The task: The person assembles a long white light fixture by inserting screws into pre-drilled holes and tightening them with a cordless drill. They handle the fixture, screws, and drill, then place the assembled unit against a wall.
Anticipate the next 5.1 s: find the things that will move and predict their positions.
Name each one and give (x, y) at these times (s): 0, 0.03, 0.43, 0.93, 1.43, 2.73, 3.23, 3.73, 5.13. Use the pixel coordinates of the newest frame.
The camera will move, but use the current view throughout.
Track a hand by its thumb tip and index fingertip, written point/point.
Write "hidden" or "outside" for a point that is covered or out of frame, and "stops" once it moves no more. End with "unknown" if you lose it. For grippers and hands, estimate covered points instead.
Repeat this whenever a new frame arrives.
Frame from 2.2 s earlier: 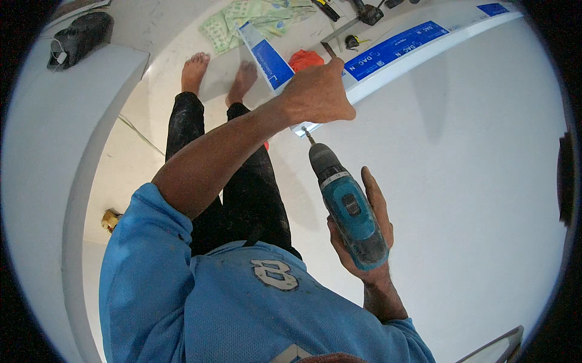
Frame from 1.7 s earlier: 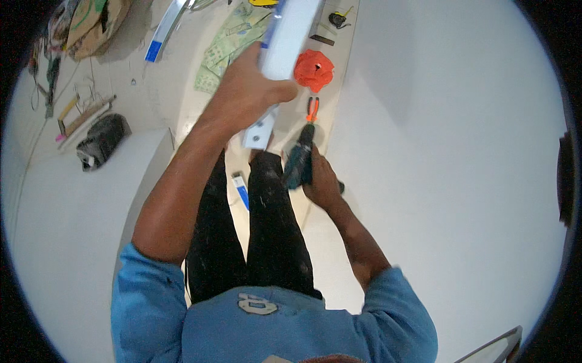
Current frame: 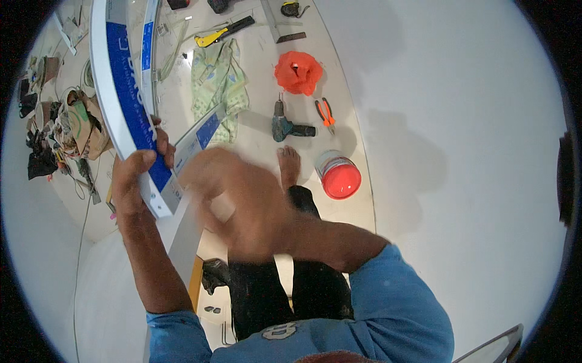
white aluminum frame with blue labels: (123, 86) (122, 83) (117, 116) (123, 128) (112, 149) (154, 53) (143, 35) (139, 38) (128, 44)
small screw: hidden hidden hidden hidden hidden (164, 201) (177, 187) (177, 188) (172, 172)
left hand: (153, 149)/(157, 117) (153, 152)/(156, 118) (142, 146)/(133, 114) (149, 153)/(126, 123) (125, 178)/(122, 128) (185, 126)/(181, 93) (189, 121)/(189, 92) (189, 122)/(190, 93) (171, 95)/(180, 63)
right hand: (198, 192)/(198, 178) (230, 153)/(231, 144) (311, 102)/(314, 103) (304, 71)/(301, 68) (304, 75)/(308, 76) (184, 207)/(173, 202) (190, 194)/(172, 185) (194, 194)/(171, 190) (175, 164)/(164, 170)

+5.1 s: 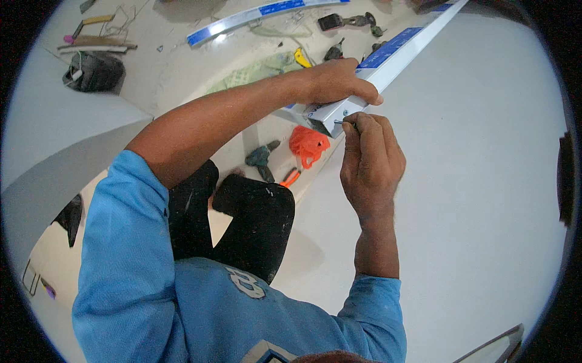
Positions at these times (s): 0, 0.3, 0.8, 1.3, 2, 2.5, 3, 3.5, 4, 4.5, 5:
white aluminum frame with blue labels: (393, 59) (405, 54) (411, 59) (400, 58) (387, 57) (385, 61) (394, 58) (396, 58) (397, 57) stops
teal cordless drill: (261, 158) (261, 158) hidden hidden hidden (400, 233) (450, 184) (473, 182) (471, 170) (465, 181) (472, 169)
small screw: (338, 123) (342, 115) (341, 97) (339, 84) (314, 109) (311, 131) (325, 131) (328, 132) stops
left hand: (376, 104)/(353, 80) (377, 89)/(374, 95) (376, 85)/(380, 88) (382, 81)/(374, 82) (372, 95)/(358, 81) (362, 110)/(348, 78) (367, 111)/(351, 82) stops
right hand: (349, 126)/(352, 120) (350, 117)/(352, 112) (352, 115)/(351, 105) (360, 120)/(357, 120) (272, 170)/(283, 160) (366, 245)/(373, 215) (411, 224)/(424, 188) (423, 223)/(443, 200) (422, 218)/(442, 194) (432, 213)/(435, 157) (437, 208)/(419, 139)

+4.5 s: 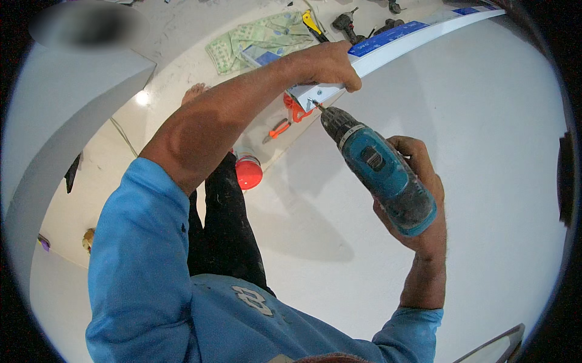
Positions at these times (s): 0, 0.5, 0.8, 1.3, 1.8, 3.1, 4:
teal cordless drill: (384, 174) (390, 170) (391, 168) (391, 165) (391, 164) (388, 155) (387, 181)
right hand: (374, 189)/(386, 147) (378, 187)/(372, 130) (374, 185)/(373, 129) (379, 177)/(374, 121) (383, 172)/(372, 115) (384, 165)/(370, 110) (387, 176)/(376, 133)

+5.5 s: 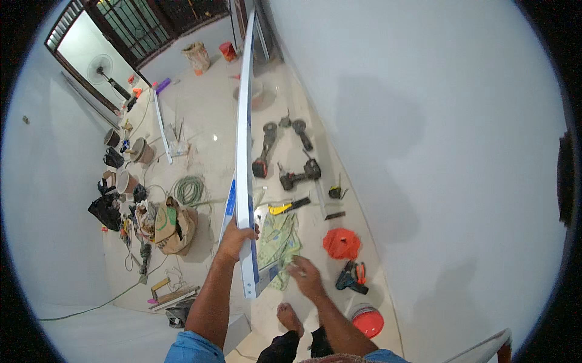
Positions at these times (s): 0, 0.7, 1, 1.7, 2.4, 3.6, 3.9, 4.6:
white aluminum frame with blue labels: (244, 163) (255, 134) (279, 150) (313, 262) (427, 292) (454, 362) outside (312, 248)
left hand: (255, 234)/(252, 219) (272, 165)/(270, 165) (301, 182)/(292, 182) (335, 282)/(329, 279) (429, 304)/(442, 300) unknown
right hand: (289, 270)/(295, 257) (253, 263)/(266, 252) (278, 311)/(290, 295) outside unknown

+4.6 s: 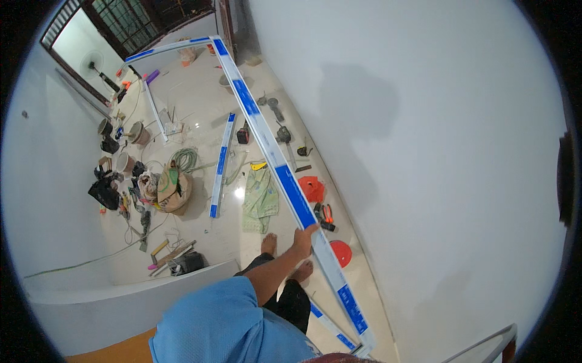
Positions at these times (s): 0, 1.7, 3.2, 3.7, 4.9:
white aluminum frame with blue labels: (280, 172) (272, 135) (247, 138) (244, 150) (252, 171)
green patterned cloth: (260, 200) (260, 200) (260, 200) (259, 207) (261, 185)
yellow and black rivet gun: (259, 166) (259, 166) (259, 166) (259, 166) (276, 164)
left hand: (317, 224)/(318, 225) (284, 153)/(276, 155) (254, 217)/(247, 204) (239, 218)/(235, 210) (242, 225)/(234, 215)
right hand: (334, 322)/(351, 320) (314, 236)/(312, 249) (290, 209)/(295, 214) (272, 221)/(277, 219) (283, 168)/(284, 166)

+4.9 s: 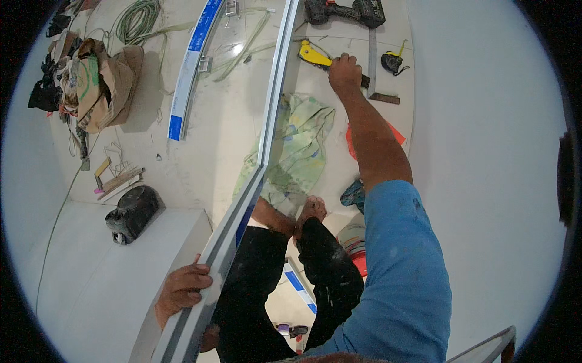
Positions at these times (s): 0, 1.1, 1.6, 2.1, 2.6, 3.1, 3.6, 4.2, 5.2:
white aluminum frame with blue labels: (276, 91) (284, 60) (289, 33) outside outside (285, 76) (299, 95) (288, 149) (288, 149)
yellow and black rivet gun: (329, 63) (357, 74) stops
white aluminum bar with blue labels: (300, 289) (300, 289) (300, 289) (300, 289) (300, 289) (300, 289) (300, 289) (311, 298) outside
left hand: (225, 322)/(199, 301) (234, 287)/(218, 261) (241, 264)/(230, 240) (253, 302)/(214, 261) (260, 301)/(226, 257) (255, 311)/(218, 273) (160, 275)/(140, 248) (109, 313)/(95, 258) outside
right hand: (334, 70)/(339, 66) (293, 161)/(304, 147) (245, 314)/(254, 269) (218, 332)/(214, 299) (277, 325)/(304, 280) (352, 313)/(361, 304) (288, 303)/(282, 300) (291, 263)/(285, 260) outside/(332, 358)

